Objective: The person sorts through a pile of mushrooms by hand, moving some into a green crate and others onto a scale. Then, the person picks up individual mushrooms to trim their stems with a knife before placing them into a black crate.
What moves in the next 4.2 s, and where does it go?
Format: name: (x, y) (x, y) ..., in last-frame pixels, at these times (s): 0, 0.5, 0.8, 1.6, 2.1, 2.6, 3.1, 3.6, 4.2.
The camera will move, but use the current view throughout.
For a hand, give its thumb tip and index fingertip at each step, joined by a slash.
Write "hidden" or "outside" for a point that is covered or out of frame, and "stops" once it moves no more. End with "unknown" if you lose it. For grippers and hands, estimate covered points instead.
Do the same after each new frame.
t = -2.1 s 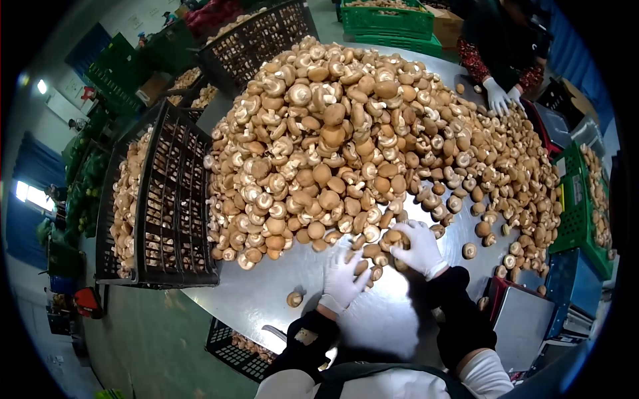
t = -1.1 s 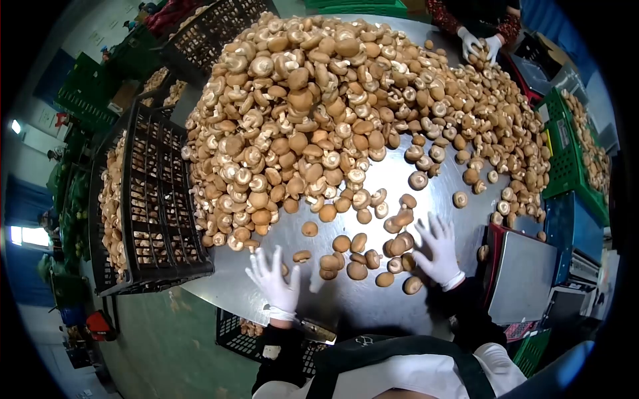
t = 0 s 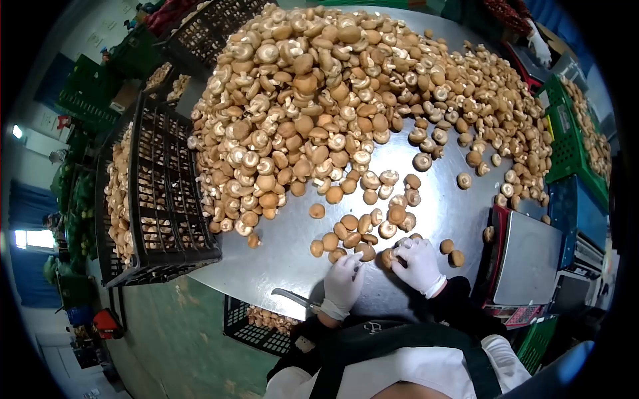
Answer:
curved knife with wooden handle: (305, 302) (305, 302) (305, 302) (305, 302) (305, 302) (305, 302) (301, 304) (354, 290) (341, 328)
brown shiitake mushroom: (364, 252) (364, 252) (364, 252) (358, 267) (355, 271) (343, 283) (255, 307) (303, 313) (334, 322)
small brown shiitake mushroom: (356, 266) (386, 272) (379, 271) (379, 271) hidden hidden hidden hidden hidden
left hand: (365, 266)/(360, 253) (386, 283)/(381, 263) (377, 271)/(369, 248) (362, 278)/(354, 256) (358, 281)/(350, 260) (343, 288)/(336, 272) (252, 320)/(240, 299) (298, 325)/(297, 307) (319, 338)/(331, 318)
right hand: (394, 262)/(397, 259) (405, 263)/(402, 264) (430, 263)/(418, 265) (376, 273)/(372, 264) (360, 255)/(357, 248) (347, 277)/(341, 275) (317, 334)/(313, 315) (361, 313)/(355, 301) (357, 321)/(361, 315)

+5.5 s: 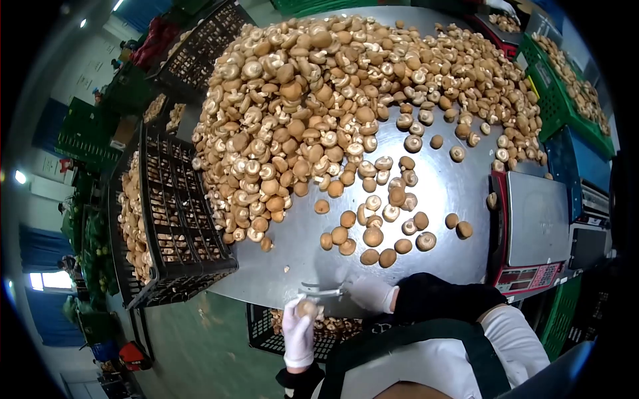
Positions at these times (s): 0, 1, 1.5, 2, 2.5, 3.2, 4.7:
curved knife with wooden handle: (334, 292) (354, 289) (364, 288) (364, 288) (364, 288) (364, 288) (352, 305)
bunch of loose shiitake mushrooms: (374, 225) (433, 164) (438, 159) (428, 164) (439, 170) stops
left hand: (309, 314)/(302, 297) (431, 186)/(425, 165) (340, 194)/(321, 178) (414, 187)/(411, 167) (394, 242)/(375, 199) (418, 171)/(408, 148) (354, 306)/(346, 294)
right hand: (352, 301)/(347, 295) (442, 177)/(442, 169) (349, 179)/(344, 167) (443, 176)/(444, 158) (462, 260)/(482, 235) (443, 218)/(439, 210) (366, 303)/(372, 295)

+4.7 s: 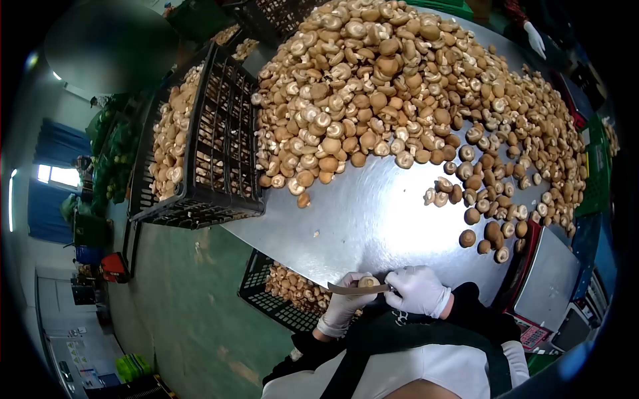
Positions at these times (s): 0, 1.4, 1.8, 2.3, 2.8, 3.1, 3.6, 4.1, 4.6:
curved knife with wooden handle: (374, 289) (470, 264) (456, 260) (441, 252) (405, 267) (410, 268) (419, 272) (421, 282) (421, 282)
brown shiitake mushroom: hidden (441, 188) (430, 203) (356, 248) hidden hidden hidden hidden hidden
left hand: (374, 292)/(369, 277) (447, 193)/(437, 173) (431, 217)/(427, 187) (342, 253)/(362, 235) (298, 254)/(297, 252) (375, 209)/(385, 194) (352, 256)/(347, 255) (381, 216)/(385, 205) (431, 138)/(427, 115)
right hand: (388, 292)/(397, 286) (460, 272)/(462, 269) (447, 273)/(449, 271) (428, 259)/(425, 251) (403, 286)/(397, 285) (410, 282)/(407, 275) (427, 277)/(427, 272) (427, 195)/(429, 193) (461, 166)/(457, 170)

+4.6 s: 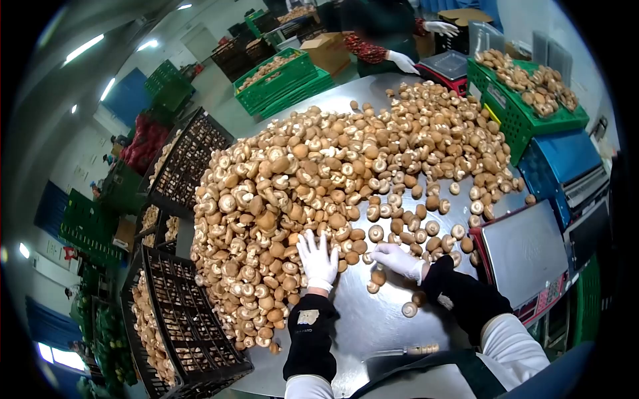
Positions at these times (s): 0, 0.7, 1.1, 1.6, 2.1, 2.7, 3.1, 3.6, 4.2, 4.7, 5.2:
curved knife with wooden handle: (403, 351) (403, 351) (403, 351) (403, 351) (403, 351) (389, 356) (402, 360) (397, 363) (384, 370) (375, 390) (392, 376)
brown shiitake mushroom: hidden hidden hidden hidden (318, 275) (313, 350) (332, 387) (363, 386) outside (350, 397) outside
bunch of loose shiitake mushrooms: (414, 231) (414, 231) (414, 231) (404, 264) (407, 260) (414, 261) stops
left hand: (336, 248)/(322, 232) (373, 314)/(375, 299) (341, 288)/(322, 274) (395, 291)/(393, 271) (330, 278)/(329, 269) (305, 349)/(303, 344) (337, 391)/(329, 377) (367, 387)/(366, 378) outside/(356, 397) (368, 398)/(344, 391) outside
right hand: (370, 256)/(370, 259) (385, 288)/(372, 286) (345, 253)/(342, 242) (393, 266)/(386, 257) (414, 277)/(408, 253) (395, 364)/(390, 356) (406, 364)/(401, 363) (400, 379)/(397, 372) (392, 373)/(396, 364) (378, 395)/(380, 389) (399, 383)/(399, 377)

